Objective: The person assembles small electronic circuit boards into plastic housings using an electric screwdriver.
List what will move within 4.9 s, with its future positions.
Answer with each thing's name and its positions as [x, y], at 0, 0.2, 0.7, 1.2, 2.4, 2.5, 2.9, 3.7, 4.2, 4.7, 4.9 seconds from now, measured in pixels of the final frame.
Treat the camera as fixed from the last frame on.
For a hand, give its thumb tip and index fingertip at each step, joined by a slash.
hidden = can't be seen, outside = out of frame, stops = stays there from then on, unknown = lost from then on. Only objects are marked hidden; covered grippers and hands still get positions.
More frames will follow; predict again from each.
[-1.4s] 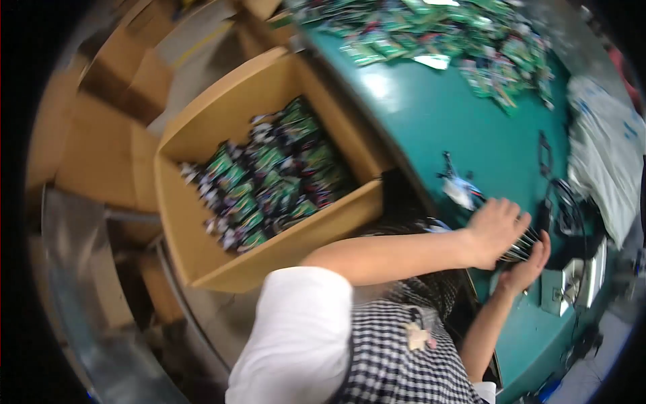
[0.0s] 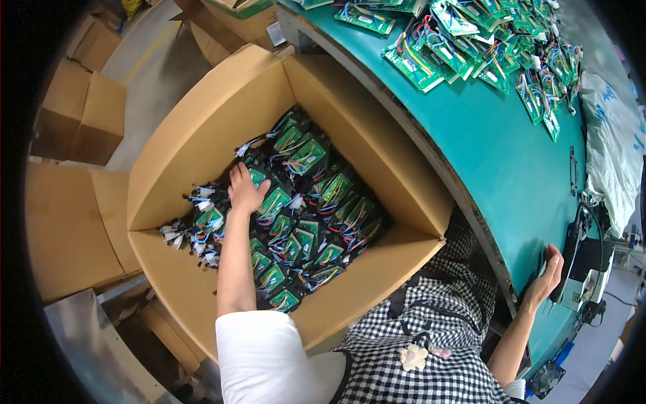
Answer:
black electric screwdriver: [570, 247] [570, 247] [572, 249] [570, 251] [565, 345] [564, 341] [564, 326] [607, 320] [590, 325] [589, 308] [586, 309]
black plastic housing frame: [573, 170] [573, 170] [573, 170] [573, 170] [573, 170] [573, 170] [573, 170] [573, 170] [525, 280] stops
green circuit board with wires: [557, 121] [557, 121] [557, 121] [557, 121] [546, 122] [545, 120] [616, 185] [564, 279] [562, 292] stops
left hand: [267, 186]/[240, 163] [263, 183]/[237, 162] [257, 178]/[237, 156] [556, 169]/[560, 149] [527, 120]/[543, 106] [529, 123]/[544, 105] [599, 187]/[614, 164] [543, 286]/[563, 266] [542, 294]/[559, 279] stops
right hand: [556, 257]/[549, 247] [553, 256]/[546, 248] [566, 262]/[579, 256] [566, 288]/[586, 269] [567, 327]/[583, 326] [566, 323]/[581, 321] [566, 313]/[587, 306] [605, 305]/[622, 300] [599, 308]/[607, 309] [588, 290]/[600, 281] [588, 295]/[601, 287]

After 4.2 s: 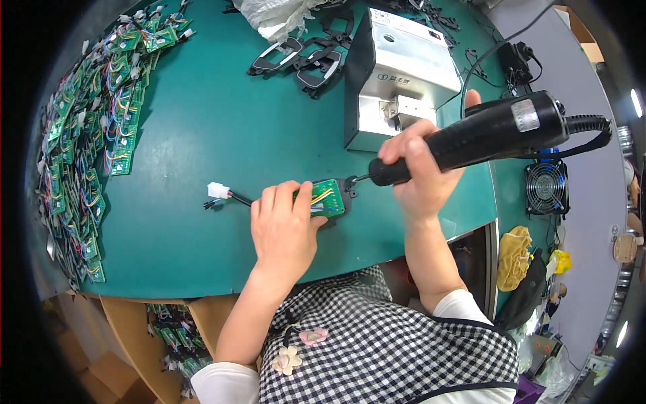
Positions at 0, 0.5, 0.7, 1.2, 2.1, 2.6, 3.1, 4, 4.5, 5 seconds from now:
black electric screwdriver: [469, 139] [429, 125] [422, 137] [502, 116] [520, 145] [482, 151] [369, 111] [477, 188] [415, 166] [485, 185]
black plastic housing frame: [321, 200] [325, 200] [325, 199] [322, 205] [329, 202] [329, 207] [319, 214] [328, 193] [325, 193] [266, 162]
green circuit board with wires: [319, 199] [325, 197] [326, 197] [322, 205] [330, 201] [328, 205] [318, 211] [327, 191] [324, 188] [265, 158]
left hand: [313, 220]/[306, 187] [321, 220]/[312, 187] [322, 220]/[313, 187] [310, 229]/[306, 194] [317, 228]/[317, 190] [315, 228]/[320, 213] [320, 229]/[324, 220] [309, 206]/[311, 196] [313, 209]/[316, 205] [252, 179]/[255, 162]
right hand: [412, 137]/[468, 92] [346, 154]/[378, 97] [350, 161]/[384, 103] [444, 115]/[492, 75] [442, 136]/[485, 91] [413, 144]/[469, 89] [289, 178]/[295, 149] [412, 185]/[474, 118] [315, 203]/[345, 138] [415, 193]/[465, 118]

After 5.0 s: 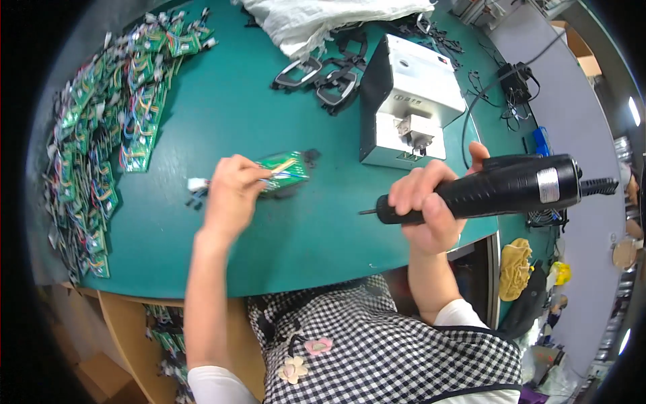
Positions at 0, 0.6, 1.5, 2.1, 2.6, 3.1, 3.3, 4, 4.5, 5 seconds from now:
black electric screwdriver: [485, 192] [462, 185] [457, 206] [508, 175] [509, 131] [460, 161] [448, 155] [525, 130] [462, 177] [417, 182]
black plastic housing frame: [283, 174] [249, 143] stops
green circuit board with wires: [282, 170] [248, 141] stops
black plastic housing frame: [337, 89] [326, 111] [323, 224] stops
green circuit board with wires: [134, 158] [134, 158] [133, 168] [152, 180] [232, 199] [331, 217] stops
left hand: [268, 188]/[273, 173] [309, 136]/[318, 115] [139, 189]/[133, 157] [157, 202]/[143, 166] [235, 227]/[208, 187] [321, 243]/[318, 207] [323, 242]/[317, 207] [315, 252]/[314, 207] [310, 247]/[312, 215] [311, 246]/[314, 218]
right hand: [424, 199]/[466, 135] [404, 198]/[429, 155] [419, 210]/[453, 165] [463, 163]/[497, 129] [444, 133]/[462, 89] [397, 169]/[446, 117] [379, 171]/[423, 116] [484, 119]/[521, 93] [404, 190]/[446, 132] [357, 217]/[364, 160]

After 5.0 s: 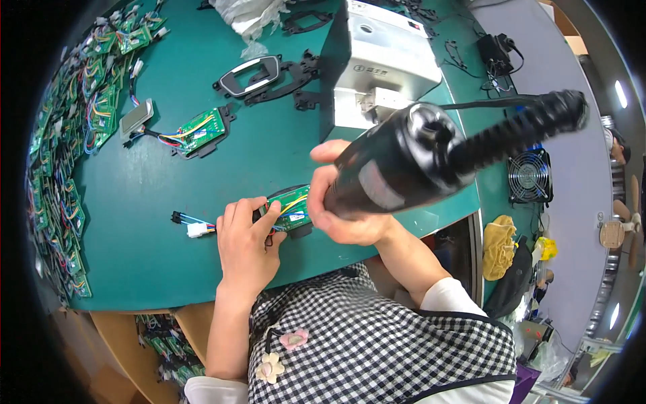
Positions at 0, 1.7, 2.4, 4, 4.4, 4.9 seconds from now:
black electric screwdriver: [389, 167] [481, 70] [387, 172] [323, 161] [460, 153] [505, 111]
black plastic housing frame: [291, 211] [306, 199] [303, 197] [210, 137] stops
green circuit board with wires: [291, 209] [306, 196] [306, 191] [210, 137] stops
green circuit board with wires: [137, 117] [137, 117] [137, 117] [171, 250] [196, 244] [262, 230]
black plastic housing frame: [249, 76] [249, 76] [249, 76] [265, 233] [281, 224] [281, 224]
left hand: [279, 239]/[278, 209] [281, 217]/[283, 202] [290, 215]/[295, 209] [184, 258]/[188, 231] [198, 259]/[186, 217] [260, 251]/[242, 217]
right hand: [320, 211]/[323, 145] [419, 80]/[456, 37] [295, 210]/[330, 121] [307, 202]/[304, 170] [398, 177]/[423, 114] [427, 112]/[456, 48]

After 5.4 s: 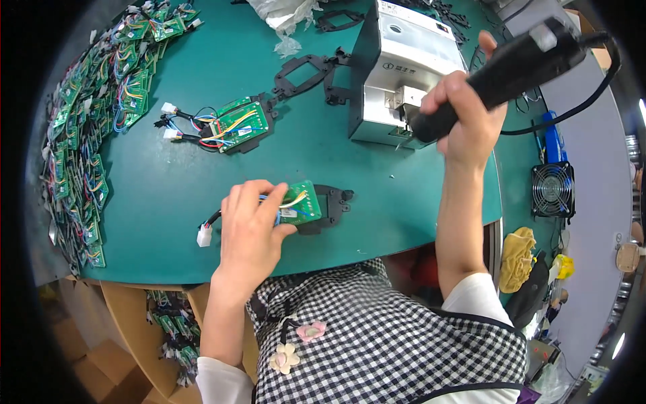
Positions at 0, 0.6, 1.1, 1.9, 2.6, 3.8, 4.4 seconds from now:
black electric screwdriver: [500, 79] [441, 145] [508, 135] [454, 156] [505, 71] [495, 117] [465, 195]
green circuit board with wires: [295, 204] [313, 210] [315, 206] [331, 198] [329, 197] [330, 200] [333, 192]
black plastic housing frame: [317, 207] [310, 203] [316, 204] [331, 197] [331, 201] [328, 201] [325, 199]
left hand: [283, 228]/[281, 188] [300, 230]/[306, 197] [306, 227]/[308, 197] [313, 223]/[319, 189] [312, 221]/[319, 194] [318, 223]/[321, 201] [323, 216]/[312, 164]
right hand: [447, 82]/[479, 40] [346, 169]/[396, 99] [419, 131]/[445, 89] [380, 177]/[429, 114] [442, 70]/[486, 36] [386, 118]/[421, 83] [392, 192]/[466, 115]

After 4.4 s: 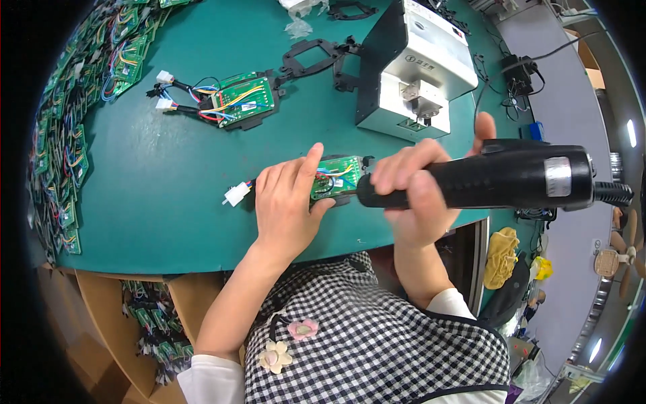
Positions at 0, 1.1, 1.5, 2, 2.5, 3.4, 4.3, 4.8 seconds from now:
black electric screwdriver: [485, 180] [498, 173] [444, 147] [445, 136] [465, 113] [330, 37] [302, 162] [324, 152]
black plastic housing frame: [245, 104] [245, 104] [245, 104] [188, 188] [158, 286] hidden hidden hidden
green circuit board with wires: [245, 102] [245, 102] [245, 102] [185, 191] [157, 287] hidden hidden hidden
black plastic housing frame: [245, 99] [245, 99] [245, 99] [186, 189] [156, 287] hidden hidden hidden
green circuit board with wires: [245, 98] [245, 98] [245, 98] [183, 194] [154, 288] hidden hidden hidden
green circuit board with wires: [335, 177] [275, 151] [243, 97] [196, 182] [159, 283] hidden hidden hidden
black plastic housing frame: [336, 180] [278, 154] [246, 98] [197, 177] [160, 282] hidden hidden hidden
black plastic housing frame: [310, 58] [310, 58] [310, 58] [310, 58] [310, 58] [310, 58] [285, 140] [283, 151]
green circuit board with wires: hidden hidden hidden hidden hidden [116, 29] [129, 19] [132, 78]
left hand: [322, 202]/[320, 145] [266, 183]/[251, 132] [240, 132]/[226, 75] [197, 206]/[159, 173] [172, 295]/[159, 285] [189, 282]/[182, 272] [119, 84]/[135, 44] [142, 103]/[134, 76]
right hand: [421, 171]/[484, 110] [443, 164]/[472, 122] [397, 151]/[416, 120] [421, 129]/[431, 107] [450, 103]/[454, 88] [330, 74]/[343, 44] [329, 178]/[312, 137] [341, 178]/[334, 135]

